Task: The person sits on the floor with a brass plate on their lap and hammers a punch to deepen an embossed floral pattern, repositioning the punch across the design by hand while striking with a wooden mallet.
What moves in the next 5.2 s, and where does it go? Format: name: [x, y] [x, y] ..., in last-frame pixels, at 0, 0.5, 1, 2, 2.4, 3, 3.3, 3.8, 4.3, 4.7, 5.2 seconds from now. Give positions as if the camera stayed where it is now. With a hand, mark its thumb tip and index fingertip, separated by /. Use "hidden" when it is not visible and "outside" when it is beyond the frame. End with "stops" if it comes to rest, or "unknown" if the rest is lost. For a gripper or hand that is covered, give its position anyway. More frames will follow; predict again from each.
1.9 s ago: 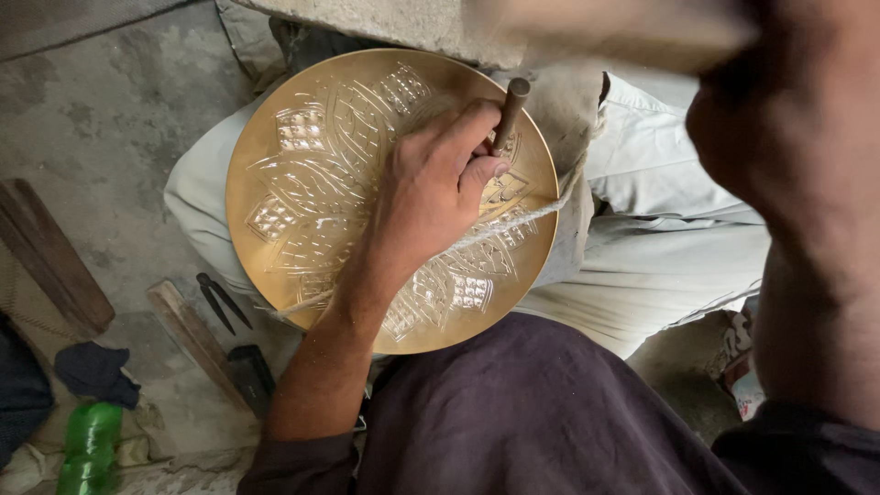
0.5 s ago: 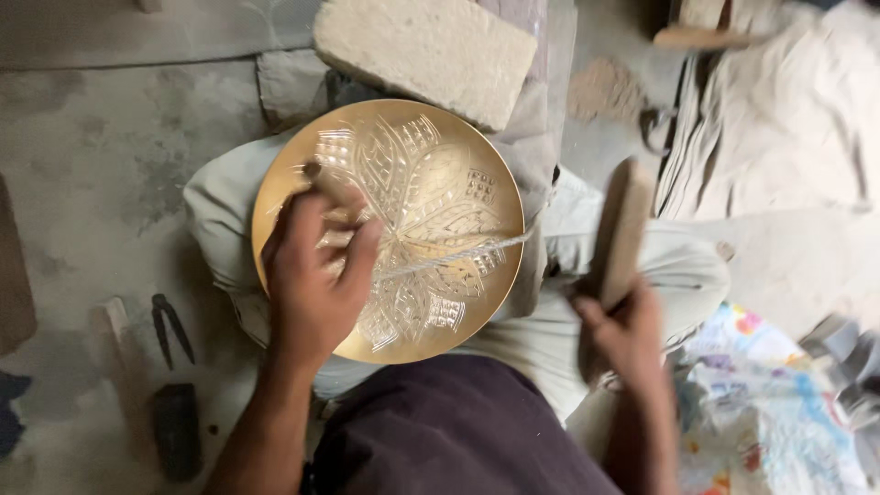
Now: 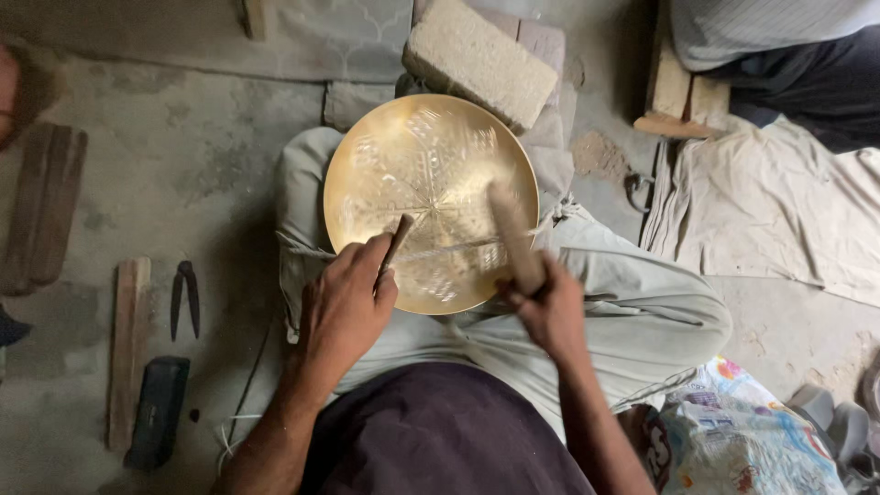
metal punch: [395, 245] [296, 270] [443, 165] [554, 184] [556, 182] [559, 184] [561, 183] [559, 185] [564, 183] [558, 185] [553, 191]
wooden mallet block: [517, 242] [596, 328] [614, 311] [649, 172] [694, 177] [700, 184] [694, 216] [629, 204] [640, 202] [701, 206] [699, 214]
left hand: [388, 273]/[385, 237] [331, 295]/[315, 274] [465, 194]/[448, 179] [541, 198]/[559, 180] [545, 199]/[556, 177] [544, 202]/[557, 182] [544, 199]/[561, 179] [546, 202]/[559, 180] [546, 202]/[560, 181] [539, 197]/[562, 177] [522, 195]/[554, 186]
right hand: [500, 284]/[519, 258] [563, 331]/[576, 318] [592, 310]/[611, 303] [692, 213]/[698, 158] [667, 216]/[712, 172] [664, 216]/[699, 176] [670, 248]/[690, 204] [680, 240]/[664, 192] [675, 239]/[675, 194] [662, 226]/[679, 205] [660, 233]/[687, 205]

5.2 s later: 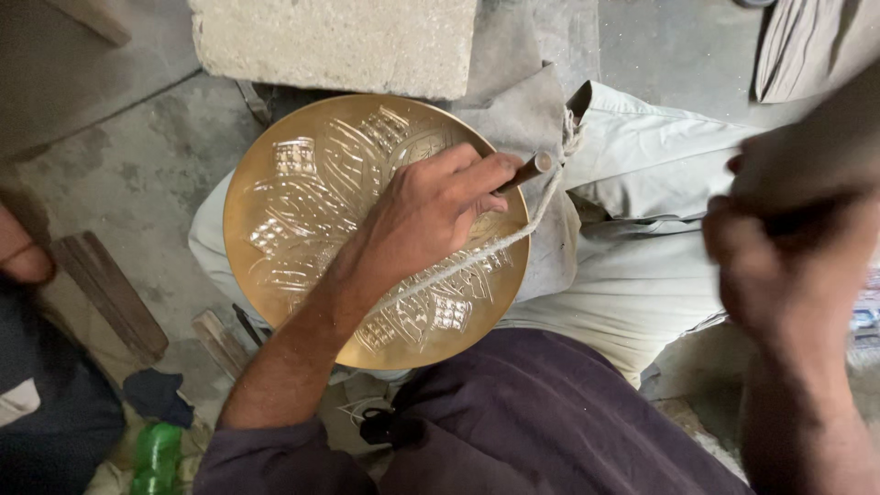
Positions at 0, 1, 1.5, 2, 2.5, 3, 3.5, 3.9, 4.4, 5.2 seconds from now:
metal punch: [521, 175] [484, 157] [525, 192] [473, 161] [475, 162] [472, 172] [455, 162] [461, 165] [464, 162] [278, 344]
wooden mallet block: [811, 154] [766, 125] [709, 178] [684, 120] [660, 108] [578, 136] [657, 108] [639, 95] [606, 139] [764, 246]
left hand: [478, 196]/[518, 171] [494, 196]/[476, 167] [487, 198]/[526, 183] [487, 197]/[473, 165] [483, 195]/[466, 170] [478, 197]/[464, 171] [471, 197]/[452, 174] [468, 197]/[454, 172] [465, 187]/[448, 167] [328, 356]/[300, 329]
right hand: [723, 203]/[784, 134] [672, 197]/[721, 152] [639, 248]/[690, 214] [658, 213]/[707, 173] [635, 157]/[656, 78] [637, 166]/[640, 128] [624, 168]/[658, 83] [627, 157]/[630, 102] [665, 172]/[651, 128] [706, 261]/[731, 249]

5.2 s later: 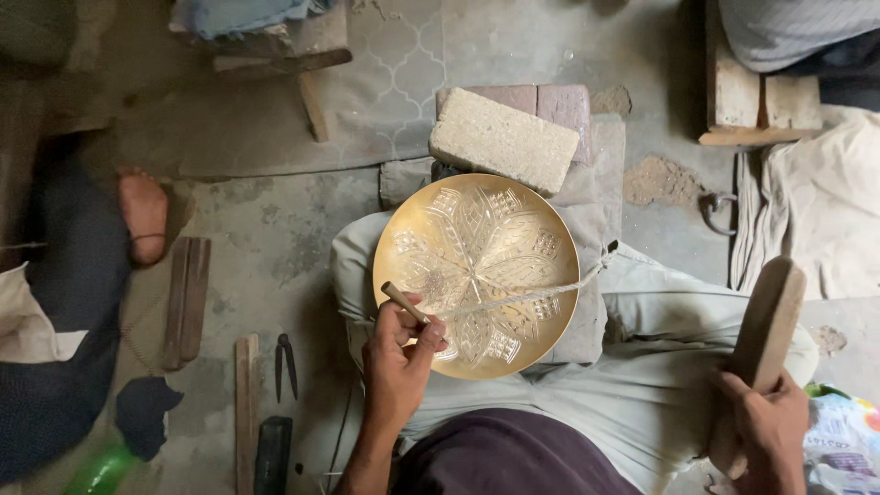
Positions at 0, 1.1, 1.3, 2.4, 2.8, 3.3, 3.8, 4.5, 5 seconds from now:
metal punch: [406, 304] [448, 274] [499, 243] [559, 253] [543, 241] [544, 243] [545, 242] [548, 245] [551, 246]
wooden mallet block: [756, 357] [758, 359] [746, 347] [668, 237] [643, 228] [648, 231] [654, 205] [659, 216] [686, 221]
left hand: [437, 323]/[421, 302] [468, 285]/[457, 270] [520, 269]/[508, 243] [556, 271]/[554, 250] [549, 260]/[540, 241] [548, 259]/[543, 240] stops
right hand: [714, 362]/[733, 362] [715, 370]/[739, 364] [708, 358]/[733, 354] [692, 269]/[677, 240] [679, 257]/[677, 217] [675, 244]/[663, 205] [669, 242]/[673, 209] [668, 252]/[674, 213] [662, 264]/[669, 228]

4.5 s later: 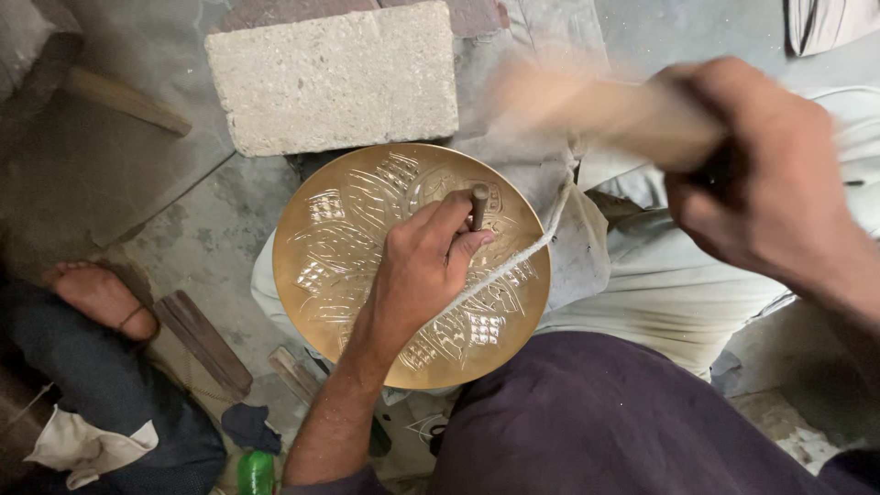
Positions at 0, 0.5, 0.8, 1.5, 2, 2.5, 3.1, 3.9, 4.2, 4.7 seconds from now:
metal punch: [478, 209] [483, 210] [485, 218] [498, 216] [503, 219] [505, 228] [520, 227] [423, 195] [444, 205] [446, 202]
wooden mallet block: [626, 113] [677, 107] [601, 182] [731, 152] [639, 190] [623, 212] [719, 202] [723, 178] [706, 132] [483, 114]
left hand: [489, 234]/[476, 203] [488, 239]/[476, 207] [489, 241]/[483, 207] [483, 243]/[492, 204] [482, 245]/[498, 208] [494, 251]/[511, 213] [495, 250]/[516, 221] [458, 219]/[433, 183] [469, 224]/[442, 204] [471, 223]/[445, 209]
right hand: [656, 173]/[651, 103] [649, 199]/[647, 132] [669, 204]/[670, 149] [675, 222]/[671, 191] [654, 227]/[661, 188] [673, 243]/[680, 209] [642, 260]/[666, 215] [655, 250]/[699, 211] [638, 205]/[681, 137] [553, 146]/[568, 88]

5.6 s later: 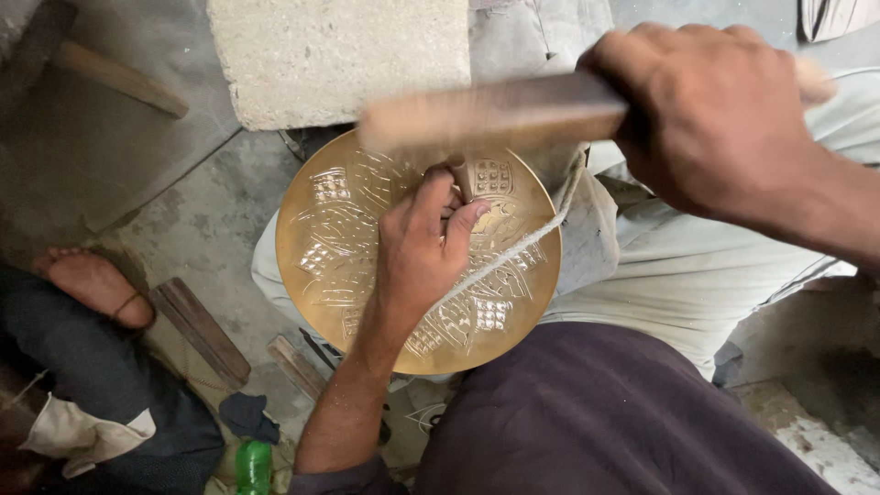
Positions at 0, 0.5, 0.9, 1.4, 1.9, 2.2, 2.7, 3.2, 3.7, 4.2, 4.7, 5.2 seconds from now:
metal punch: [463, 180] [470, 179] [477, 181] [484, 184] [491, 193] [453, 172] [506, 176] [510, 173] [525, 173] [528, 174] [536, 174] [549, 171]
wooden mallet block: [564, 110] [577, 70] [581, 83] [527, 119] [557, 126] [656, 114] [708, 61] [663, 64] outside outside [684, 94] [797, 47]
left hand: [483, 200]/[460, 187] [488, 205]/[466, 185] [487, 207]/[473, 173] [486, 214]/[478, 171] [488, 223]/[486, 180] [491, 199]/[471, 176] [521, 204]/[498, 188] [521, 204]/[504, 176] [528, 206]/[518, 177] [523, 203]/[521, 173] [525, 205]/[528, 171] [531, 209]/[540, 165]
right hand: [615, 130]/[602, 65] [582, 133]/[579, 77] [581, 147]/[562, 93] [592, 142]/[586, 83] [619, 187]/[622, 147] [648, 213]/[680, 142] [722, 131]/[743, 68] [751, 62]/[707, 23] [709, 82]/[700, 9] [740, 81]/[716, 54] [749, 75]/[751, 39] [753, 112]/[758, 22]

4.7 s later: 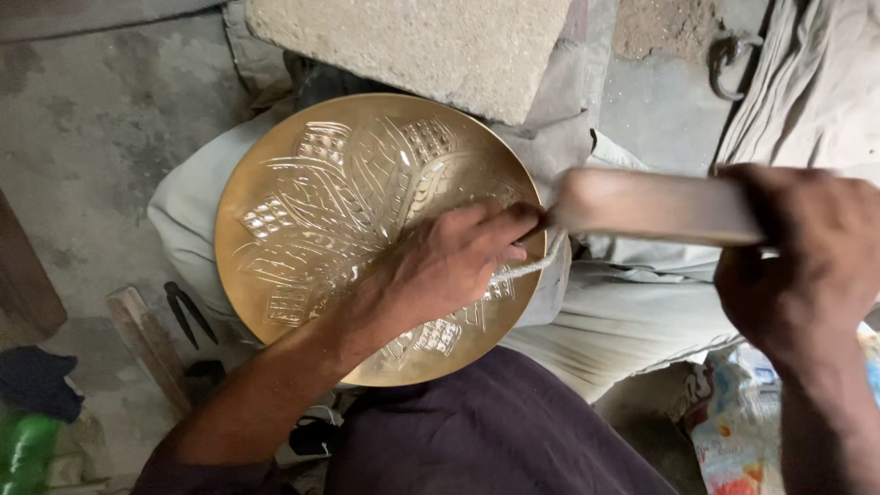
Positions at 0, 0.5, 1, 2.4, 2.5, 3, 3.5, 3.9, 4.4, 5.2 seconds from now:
metal punch: [536, 226] [548, 227] [557, 232] [564, 238] [564, 237] [562, 239] [555, 241] [559, 242] [565, 240] [517, 203]
wooden mallet block: [681, 208] [776, 211] [800, 220] [763, 234] [745, 227] [676, 234] [797, 267] [760, 265] [766, 261] [778, 207]
left hand: [512, 249]/[532, 220] [517, 255]/[545, 219] [517, 253]/[549, 225] [516, 247]/[556, 230] [515, 249]/[555, 230] [525, 251]/[558, 230] [527, 264]/[556, 233] [524, 263]/[555, 239] [527, 256]/[560, 236] [531, 232]/[511, 216]
right hand: [730, 214]/[754, 191] [723, 244]/[760, 180] [725, 237]/[800, 162] [727, 260]/[736, 222] [731, 254]/[761, 208] [734, 265]/[742, 239] [728, 285]/[784, 248] [698, 275]/[720, 238] [727, 269]/[745, 238] [711, 294]/[753, 270]

